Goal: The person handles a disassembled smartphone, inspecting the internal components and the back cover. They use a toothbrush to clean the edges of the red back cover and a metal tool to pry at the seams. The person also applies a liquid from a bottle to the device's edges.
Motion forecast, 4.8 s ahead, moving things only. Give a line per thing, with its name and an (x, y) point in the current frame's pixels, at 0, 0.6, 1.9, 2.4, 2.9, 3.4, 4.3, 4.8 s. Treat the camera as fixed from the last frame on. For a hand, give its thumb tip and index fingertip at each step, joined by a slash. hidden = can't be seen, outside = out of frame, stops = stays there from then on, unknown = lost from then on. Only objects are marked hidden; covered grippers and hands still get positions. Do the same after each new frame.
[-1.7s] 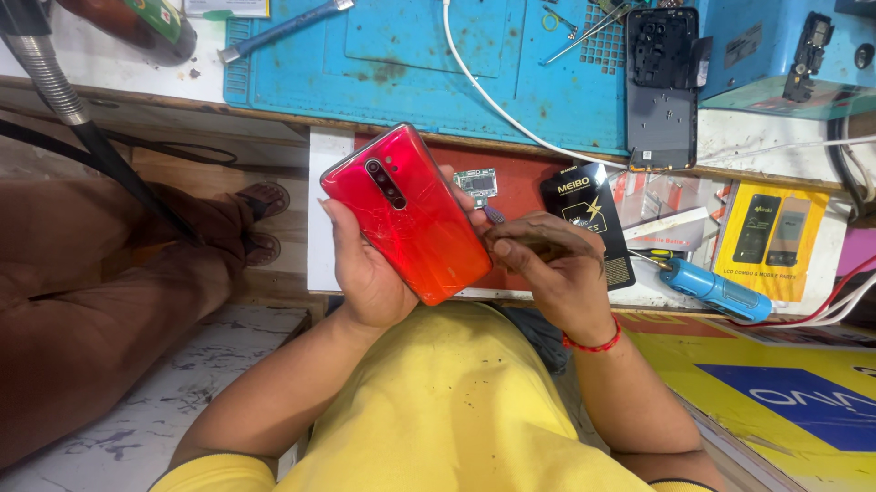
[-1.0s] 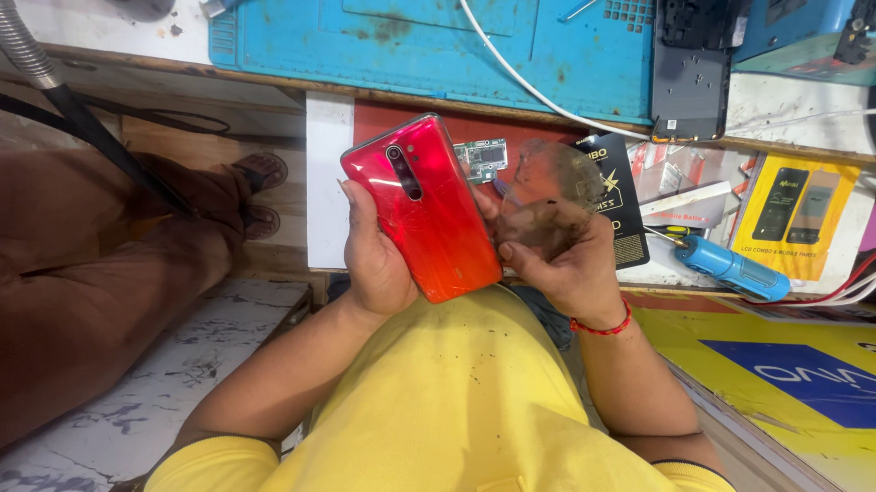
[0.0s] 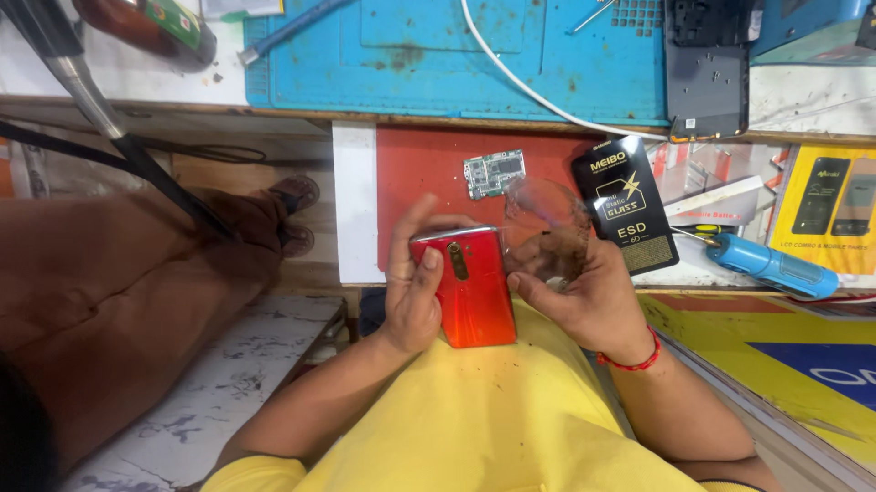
red smartphone: (468, 287) (476, 298) (476, 305) (473, 302) (467, 292) (470, 288) (462, 281) (470, 287)
clear plastic sheet: (546, 228) (563, 262) (565, 240) (573, 233) (598, 211) (590, 240) (565, 249) (554, 242)
left hand: (432, 258)/(436, 215) (455, 256)/(465, 238) (498, 279)/(472, 249) (495, 276)/(470, 243) (471, 255)/(465, 234) (465, 257)/(467, 242) (452, 247)/(458, 241) (458, 252)/(447, 223)
right hand: (517, 280)/(521, 262) (517, 271)/(519, 264) (524, 261)/(526, 242) (533, 249)/(534, 228) (539, 245)/(556, 228) (528, 264)/(559, 240) (512, 276)/(536, 248) (519, 283)/(528, 241)

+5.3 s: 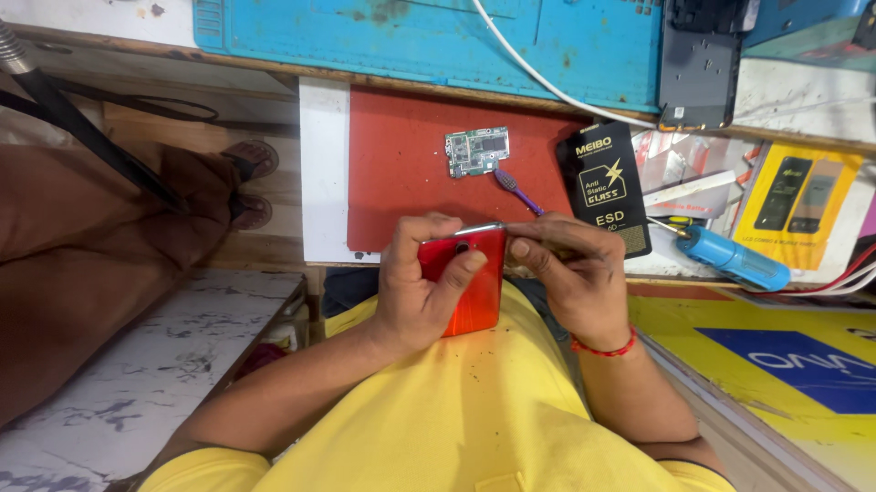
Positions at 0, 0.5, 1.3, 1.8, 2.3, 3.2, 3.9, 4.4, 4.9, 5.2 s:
red smartphone: (463, 282) (467, 280) (460, 279) (455, 273) (461, 282) (451, 280) (450, 275) (377, 229) (374, 220) (366, 195)
clear plastic sheet: (558, 241) (559, 197) (555, 242) (548, 232) (576, 217) (555, 231) (547, 222) (404, 100) (413, 71) (388, 80)
left hand: (475, 257)/(450, 230) (499, 281)/(458, 224) (501, 279)/(456, 222) (492, 273)/(450, 218) (489, 272)/(455, 219) (478, 249)/(446, 215) (407, 236)/(462, 205) (302, 180)/(390, 158) (291, 173)/(375, 142) (270, 164)/(369, 128)
right hand: (518, 246)/(511, 231) (517, 232)/(519, 219) (515, 228)/(510, 217) (519, 229)/(528, 218) (522, 233)/(525, 225) (509, 230)/(510, 218) (505, 229)/(503, 215) (316, 73)/outside unknown

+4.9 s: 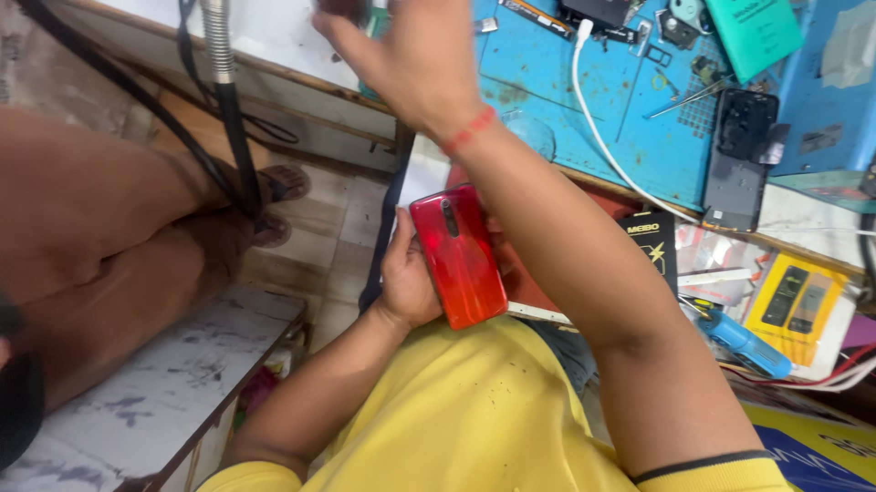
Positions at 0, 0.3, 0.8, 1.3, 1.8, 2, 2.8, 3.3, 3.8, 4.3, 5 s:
red smartphone: (458, 256) (462, 233) (463, 227) (459, 226) (458, 226) (458, 230) (466, 229) (471, 247) (494, 296) (489, 312) (495, 325)
clear plastic sheet: (521, 141) (504, 145) (509, 133) (502, 134) (500, 134) (496, 140) (523, 107) (535, 156) (579, 223) (561, 267) (580, 269)
brown bottle with yellow-green label: hidden (588, 119) (595, 147) (573, 133) (575, 129) (563, 114) (307, 32) stops
left hand: (395, 203)/(472, 190) (385, 193)/(476, 179) (384, 182)/(478, 168) (383, 179)/(474, 169) (383, 180)/(473, 170) (384, 183)/(473, 172) (401, 178)/(472, 170) (407, 182)/(494, 185) (442, 235)/(503, 216) (443, 254)/(505, 244) (451, 278)/(506, 262)

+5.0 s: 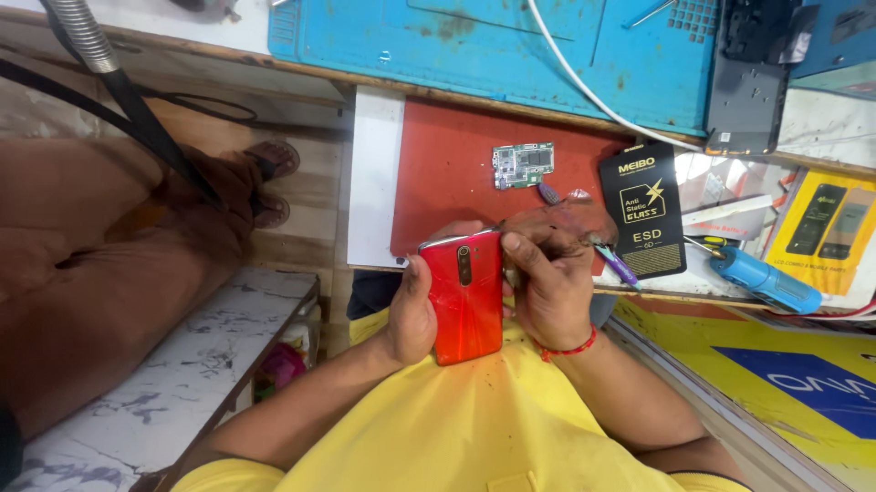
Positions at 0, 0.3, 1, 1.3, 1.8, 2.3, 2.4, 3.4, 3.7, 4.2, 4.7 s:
clear plastic sheet: (558, 225) (560, 225) (563, 240) (569, 228) (563, 246) (570, 232) (573, 224) (564, 235) (561, 241) stops
left hand: (408, 252)/(475, 227) (407, 254)/(476, 229) (420, 266)/(486, 240) (422, 262)/(487, 236) (424, 262)/(488, 238) (427, 252)/(495, 233) (434, 253)/(497, 233) (435, 252)/(497, 235) (429, 250)/(492, 232) stops
right hand: (513, 241)/(512, 248) (512, 240)/(509, 245) (513, 239)/(515, 239) (517, 245)/(518, 252) (519, 247)/(518, 250) (529, 241)/(531, 236) (530, 241)/(531, 244) (524, 233)/(525, 242) (524, 243)/(523, 229) (516, 259)/(541, 240) (519, 252)/(549, 223)

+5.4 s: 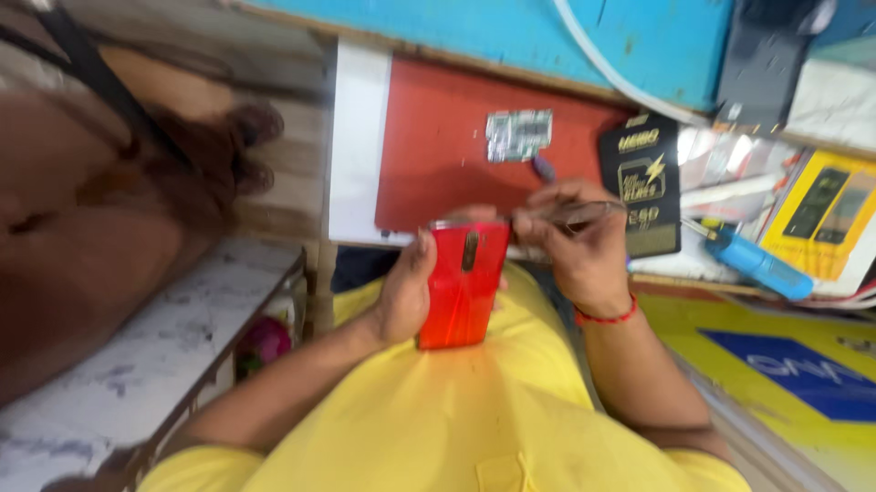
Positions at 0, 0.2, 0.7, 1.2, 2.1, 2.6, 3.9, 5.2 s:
red smartphone: (463, 284) (471, 284) (463, 282) (465, 284) (453, 280) (456, 276) (407, 169) (469, 275)
clear plastic sheet: (568, 215) (577, 203) (567, 205) (575, 176) (544, 237) (550, 224) (502, 197) (534, 206)
left hand: (421, 233)/(487, 217) (432, 236)/(498, 218) (425, 233)/(492, 214) (425, 235)/(494, 215) (402, 227)/(471, 207) (403, 214)/(472, 195) (287, 184)/(333, 93) (409, 220)/(502, 227)
right hand: (524, 226)/(537, 206) (531, 225)/(532, 213) (526, 212)/(531, 207) (527, 222)/(530, 220) (502, 236)/(502, 232) (508, 237)/(514, 220) (492, 231)/(503, 203) (540, 226)/(543, 212)

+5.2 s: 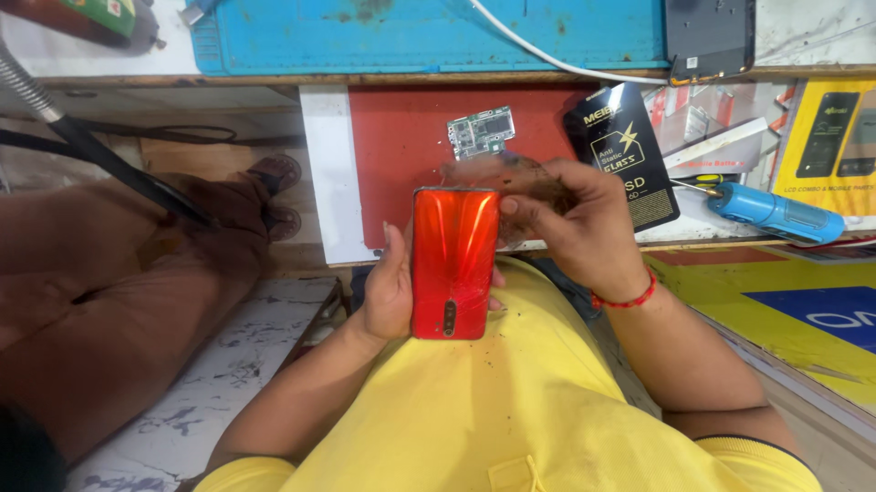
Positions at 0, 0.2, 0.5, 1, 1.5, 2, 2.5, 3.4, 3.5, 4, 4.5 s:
red smartphone: (453, 264) (454, 266) (454, 261) (466, 251) (472, 241) (487, 234) (474, 243) (464, 242) (467, 241) (458, 240) (454, 243)
clear plastic sheet: (511, 187) (505, 177) (495, 178) (489, 191) (507, 183) (518, 166) (567, 146) (619, 153) stops
flat white strip tool: (716, 142) (716, 142) (716, 142) (716, 142) (716, 142) (716, 142) (716, 142) (708, 180) (770, 156) (587, 210) (579, 232)
left hand: (385, 223)/(478, 213) (389, 222)/(477, 216) (447, 245)/(417, 180) (457, 225)/(440, 191) (483, 206)/(445, 175) (499, 197)/(463, 169) (478, 183)/(440, 175) (462, 176)/(431, 176) (456, 177)/(425, 178) (445, 177)/(417, 181) (440, 176)/(414, 181)
right hand: (513, 205)/(514, 190) (510, 208)/(520, 186) (503, 216)/(514, 192) (502, 208)/(522, 177) (509, 198)/(532, 179) (518, 198)/(542, 180) (584, 137)/(622, 113) (756, 177)/(760, 157) (783, 178)/(784, 152) (572, 207)/(575, 195) (528, 232)/(525, 215)

